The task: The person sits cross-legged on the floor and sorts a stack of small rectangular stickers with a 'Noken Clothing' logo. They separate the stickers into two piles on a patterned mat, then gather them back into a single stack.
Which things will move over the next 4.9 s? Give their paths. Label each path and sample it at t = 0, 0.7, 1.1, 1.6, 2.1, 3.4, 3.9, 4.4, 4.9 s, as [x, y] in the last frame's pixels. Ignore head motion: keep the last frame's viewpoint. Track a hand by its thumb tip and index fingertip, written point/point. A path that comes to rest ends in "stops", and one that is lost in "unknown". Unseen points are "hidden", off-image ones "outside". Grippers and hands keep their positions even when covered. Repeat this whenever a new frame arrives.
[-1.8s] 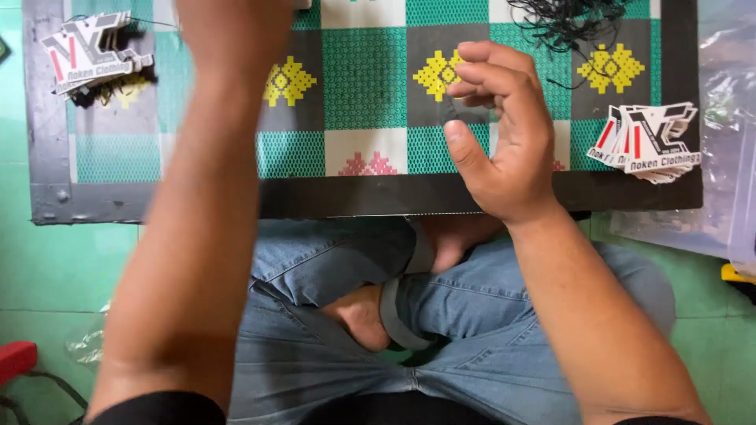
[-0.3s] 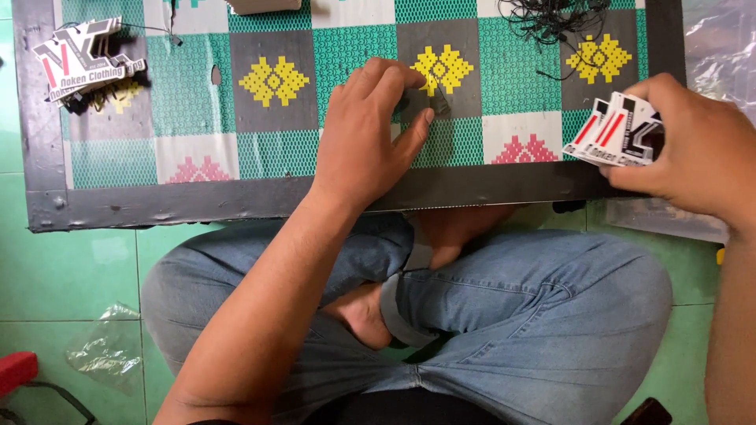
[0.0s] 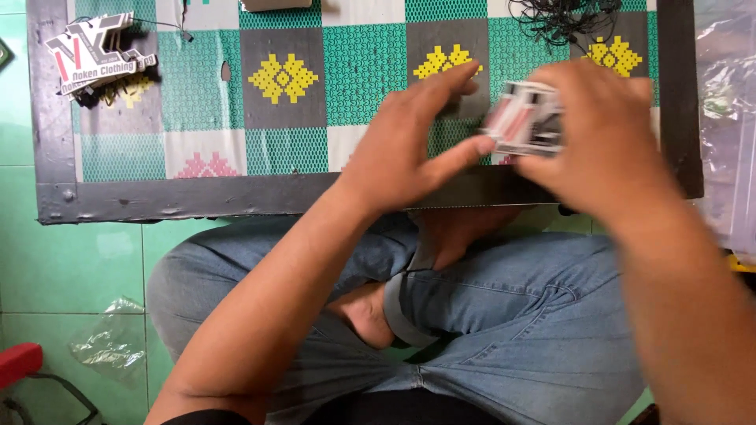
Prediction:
stack of Noken Clothing stickers: [524, 120] [479, 87] [482, 97] [490, 99] [494, 99] [512, 104] [506, 109] stops
Noken Clothing sticker: hidden hidden hidden hidden hidden [474, 97] [378, 80] [381, 73] [381, 73]
left hand: [486, 142]/[474, 71] [463, 119]/[460, 67] [456, 120]/[460, 58] [468, 126]/[471, 60] [472, 129]/[474, 64] [452, 92]/[454, 104] [362, 64]/[346, 92] [435, 103]/[415, 100] [487, 123]/[453, 125]
right hand: [518, 162]/[536, 82] [498, 103]/[483, 63] [484, 115]/[484, 76] [488, 123]/[490, 80] [487, 125]/[492, 82] [509, 97]/[515, 77] [507, 101]/[513, 80] [503, 101]/[512, 81] [498, 104]/[504, 83]

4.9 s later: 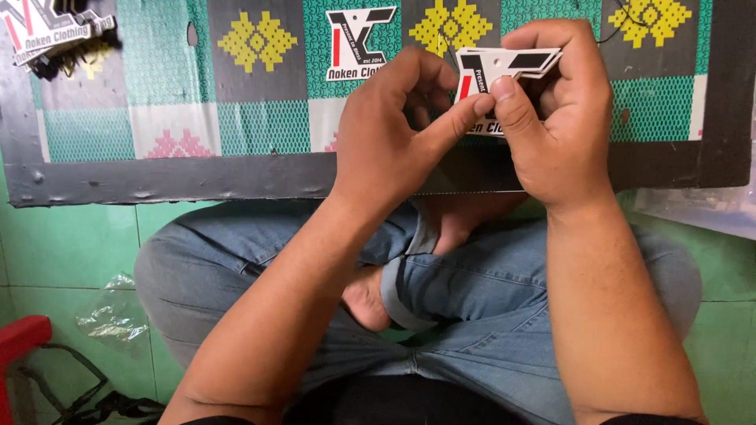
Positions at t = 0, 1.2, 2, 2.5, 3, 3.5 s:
stack of Noken Clothing stickers: [501, 90] [506, 82] [480, 74] [462, 69] [460, 78] [483, 75]
Noken Clothing sticker: hidden [432, 54] [368, 38] stops
Noken Clothing sticker: hidden hidden hidden hidden [457, 80] [433, 64]
left hand: [486, 99]/[447, 101] [403, 54]/[401, 86] [456, 89]/[423, 78] [448, 86]/[407, 85] [440, 84]/[411, 102] [400, 64]/[385, 88]
right hand: [501, 75]/[512, 48] [512, 67]/[523, 40] [479, 57]/[492, 28] [469, 55]/[475, 22] [470, 62]/[467, 28] [489, 49]/[488, 25]

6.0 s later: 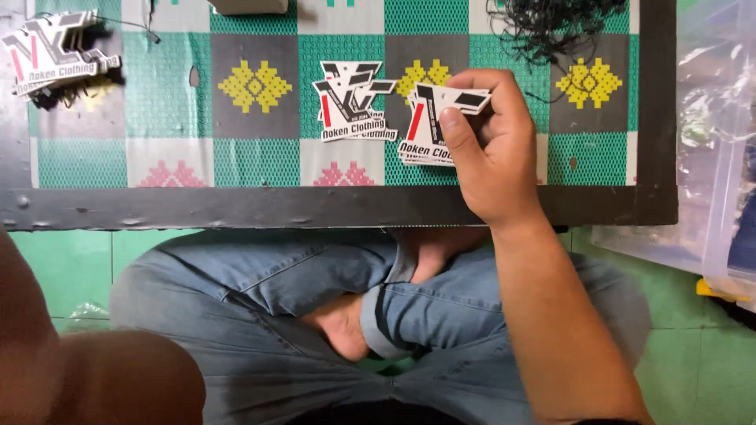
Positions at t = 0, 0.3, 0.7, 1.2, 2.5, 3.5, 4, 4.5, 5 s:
Noken Clothing sticker: hidden hidden hidden [436, 130] [354, 105] [369, 121] [364, 116] [349, 104] [354, 108]

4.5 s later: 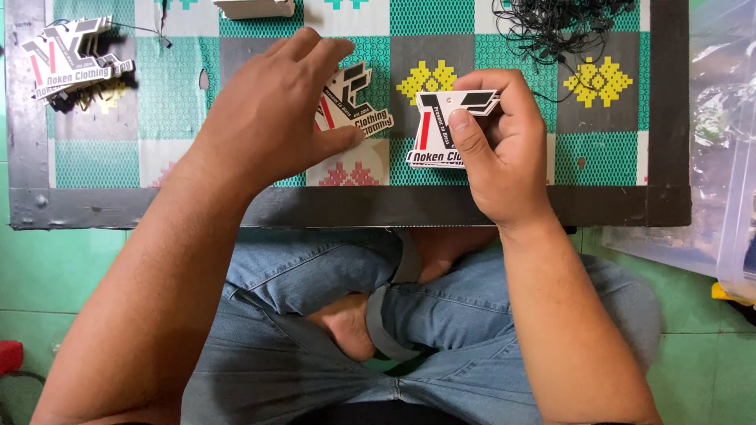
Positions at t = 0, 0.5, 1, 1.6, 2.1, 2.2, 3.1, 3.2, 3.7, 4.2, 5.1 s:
Noken Clothing sticker: hidden hidden hidden hidden hidden hidden hidden hidden hidden [436, 126] [345, 101]
left hand: [355, 139]/[345, 53] [358, 151]/[339, 80] [360, 147]/[344, 78] [337, 119]/[362, 68] [335, 105]/[341, 85] [335, 99]/[341, 76] [364, 147]/[319, 62] [360, 147]/[325, 65] [420, 137]/[391, 86] [418, 127]/[404, 104] [327, 94]/[310, 124]

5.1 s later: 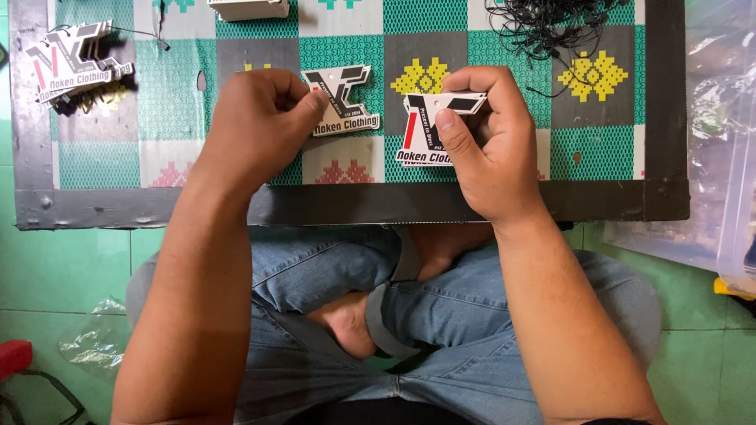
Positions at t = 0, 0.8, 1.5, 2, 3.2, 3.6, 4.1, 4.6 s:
Noken Clothing sticker: hidden [429, 129] [406, 123] [338, 95] [345, 101] [347, 93] [347, 93] hidden
Noken Clothing sticker: hidden hidden hidden hidden hidden hidden [427, 137] [380, 107]
left hand: [322, 94]/[305, 124] [408, 120]/[393, 108] [374, 109]/[361, 92] [311, 72]/[306, 58] [311, 84]/[316, 76] [389, 118]/[364, 102] [404, 129]/[392, 96] [346, 102]/[338, 87]
right hand: [442, 112]/[449, 91] [434, 114]/[444, 88] [441, 113]/[449, 86] [446, 111]/[454, 85] [445, 112]/[452, 86] [440, 112]/[449, 87] [428, 122]/[438, 91] [443, 112]/[450, 87]

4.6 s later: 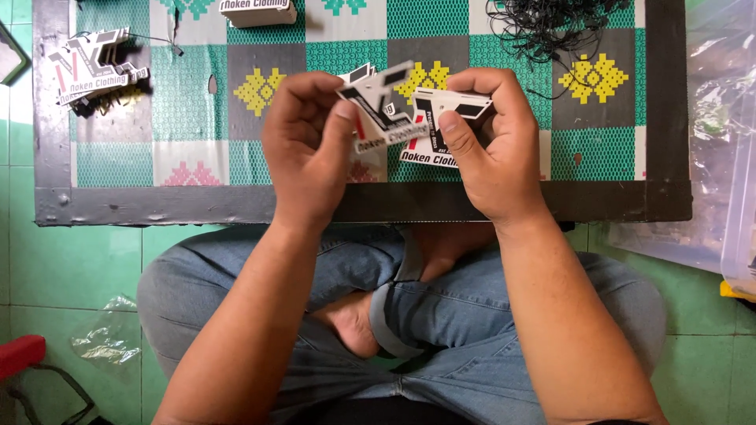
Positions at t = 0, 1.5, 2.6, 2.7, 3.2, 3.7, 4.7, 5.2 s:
Noken Clothing sticker: [383, 109] [351, 103] stops
left hand: [350, 104]/[343, 90] [350, 140]/[346, 68] [367, 138]/[362, 109] [366, 138]/[361, 109] [363, 136]/[359, 107] [423, 144]/[399, 96] [407, 126]/[395, 104] [394, 126]/[388, 111]
right hand: [444, 113]/[451, 89] [442, 115]/[450, 90] [442, 114]/[450, 91] [441, 114]/[449, 91] [442, 113]/[450, 90] [440, 114]/[447, 90] [431, 123]/[438, 93] [434, 121]/[438, 92]

